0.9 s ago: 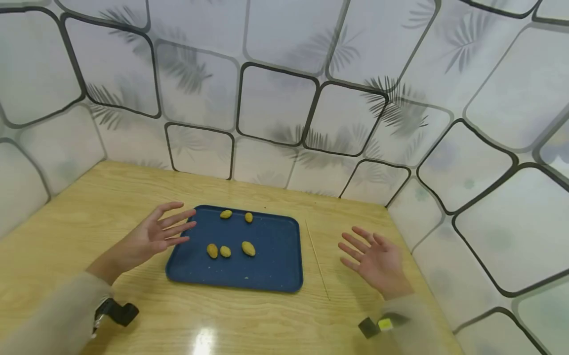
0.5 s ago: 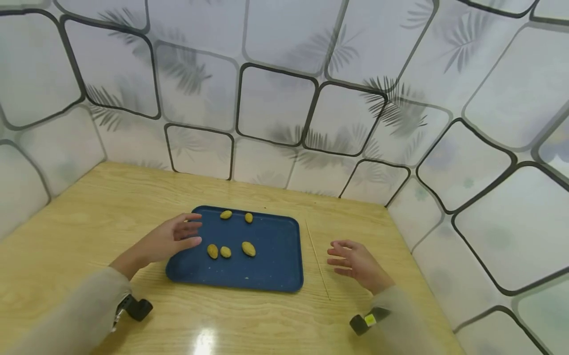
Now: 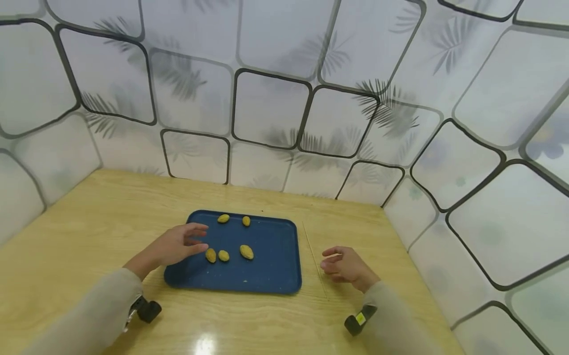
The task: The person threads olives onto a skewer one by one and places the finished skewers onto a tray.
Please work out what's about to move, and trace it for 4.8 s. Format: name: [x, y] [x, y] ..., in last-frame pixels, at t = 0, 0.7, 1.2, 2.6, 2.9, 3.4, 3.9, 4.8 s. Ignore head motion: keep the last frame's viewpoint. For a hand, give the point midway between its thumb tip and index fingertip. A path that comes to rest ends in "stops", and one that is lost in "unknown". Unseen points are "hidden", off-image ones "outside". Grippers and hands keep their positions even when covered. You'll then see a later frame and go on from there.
wooden skewer: [315, 262] [315, 262] [316, 262] [324, 263] [321, 253] [305, 249] [290, 255] [270, 254]
yellow-green olive: [211, 255] [212, 257] [207, 259] [212, 231] [212, 228] [215, 222] [218, 221] [225, 223]
left hand: [210, 237] [216, 256] [211, 259] [217, 226] [218, 221] [216, 215] [220, 214] [227, 217]
right hand: [322, 260] [317, 268] [318, 268] [327, 264] [324, 261] [310, 262] [300, 267] [291, 272]

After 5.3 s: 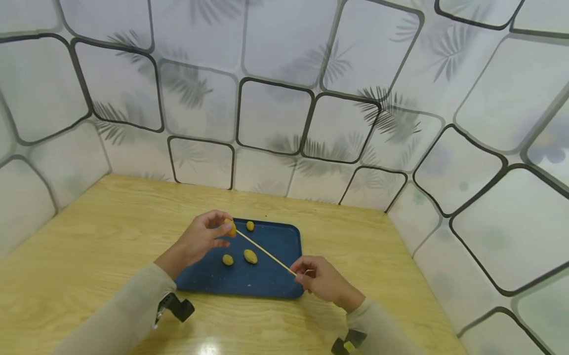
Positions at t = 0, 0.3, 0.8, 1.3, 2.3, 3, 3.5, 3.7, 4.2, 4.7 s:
wooden skewer: [271, 256] [271, 253] [267, 252] [265, 250] [263, 247] [260, 238] [255, 229] [254, 228] [248, 225] [243, 223]
yellow-green olive: [230, 228] [233, 226] [231, 227] [233, 228] [239, 231] [247, 229] [238, 217] [236, 216] [230, 215] [232, 219]
left hand: [234, 223] [236, 220] [234, 222] [234, 224] [243, 227] [251, 224] [241, 212] [238, 210] [234, 210] [235, 215]
right hand: [293, 274] [293, 271] [291, 271] [290, 270] [283, 263] [278, 253] [286, 257] stops

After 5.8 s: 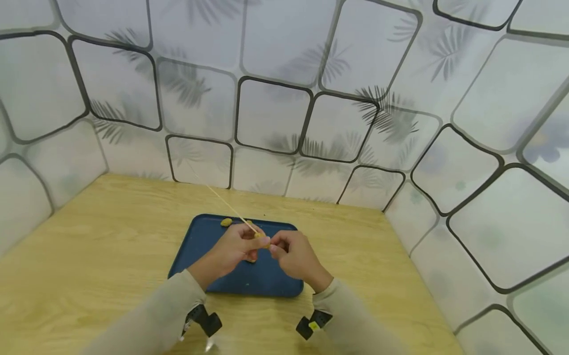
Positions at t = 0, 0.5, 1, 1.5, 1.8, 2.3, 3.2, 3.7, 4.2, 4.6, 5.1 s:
wooden skewer: [231, 207] [237, 204] [244, 201] [245, 204] [241, 205] [244, 205] [260, 206] [276, 215] [282, 212] [292, 222] [299, 240]
yellow-green olive: [260, 239] [265, 237] [265, 233] [260, 227] [259, 228] [260, 227] [275, 229] [287, 231] [293, 233] [302, 242] [311, 261]
yellow-green olive: [226, 259] [226, 259] [226, 259] [226, 259] [226, 259] [226, 259] [226, 259] [226, 259] [228, 259] [228, 249] [201, 254]
left hand: [265, 238] [267, 232] [269, 235] [264, 229] [266, 230] [266, 229] [254, 231] [238, 246] [235, 256] [235, 246] [208, 245]
right hand: [270, 250] [271, 245] [271, 244] [275, 249] [273, 249] [272, 248] [283, 248] [291, 249] [295, 253] [302, 263] [312, 283]

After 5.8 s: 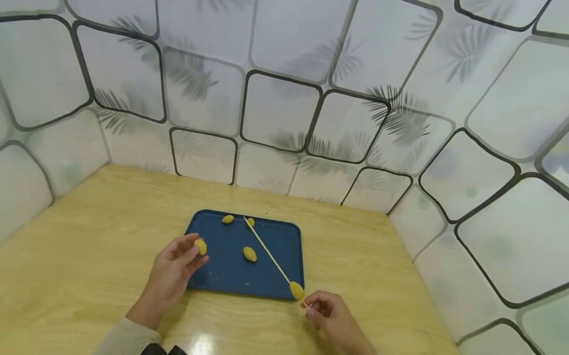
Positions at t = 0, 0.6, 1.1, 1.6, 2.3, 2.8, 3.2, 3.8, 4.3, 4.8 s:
wooden skewer: [274, 259] [259, 279] [255, 283] [254, 282] [258, 285] [260, 286] [258, 284] stops
yellow-green olive: [297, 290] [288, 301] [285, 304] [286, 304] stops
yellow-green olive: [200, 247] [203, 248] [207, 249] [207, 249] [209, 253] [212, 256] [211, 255] [215, 256] stops
left hand: [201, 241] [203, 244] [206, 242] [207, 245] [207, 247] [212, 249] [211, 249] [215, 249] stops
right hand: [304, 308] [298, 317] [296, 318] [297, 318] [302, 318] [306, 317] [305, 315] stops

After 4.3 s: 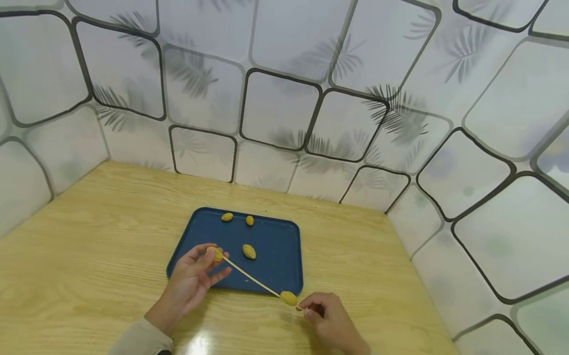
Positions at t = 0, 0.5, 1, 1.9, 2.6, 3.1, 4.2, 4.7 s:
wooden skewer: [255, 281] [255, 281] [255, 278] [255, 279] [254, 276] [249, 271] [248, 242] [249, 241]
yellow-green olive: [289, 298] [288, 298] [289, 295] [286, 296] [284, 294] [279, 290] [277, 260] [277, 257]
yellow-green olive: [215, 254] [216, 254] [218, 254] [223, 257] [229, 259] [227, 255] [234, 234] [239, 237]
left hand: [217, 248] [216, 250] [217, 250] [223, 255] [230, 257] [232, 253] [237, 232] [244, 236]
right hand: [302, 311] [300, 311] [300, 309] [297, 309] [294, 307] [291, 302] [289, 274] [286, 270]

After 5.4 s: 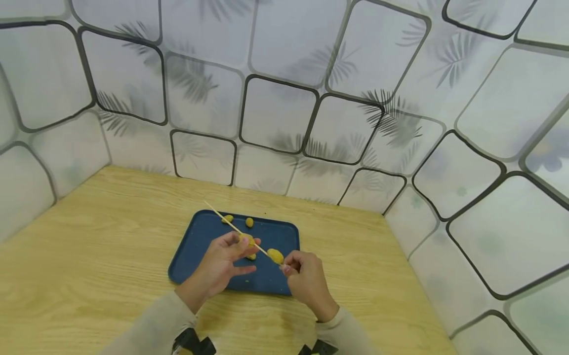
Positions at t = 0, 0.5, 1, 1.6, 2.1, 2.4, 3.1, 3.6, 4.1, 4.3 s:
wooden skewer: [246, 238] [246, 236] [249, 233] [251, 227] [251, 226] [248, 226] [247, 224] stops
yellow-green olive: [276, 255] [276, 254] [277, 252] [279, 247] [276, 252] [276, 251] [272, 246] stops
yellow-green olive: [247, 241] [252, 243] [257, 242] [262, 237] [263, 238] [263, 239] [259, 234] stops
left hand: [252, 239] [256, 241] [259, 242] [264, 237] [265, 236] [263, 237] [259, 230] stops
right hand: [283, 268] [285, 266] [285, 265] [282, 256] [278, 256] [279, 256] [278, 254] [286, 262] stops

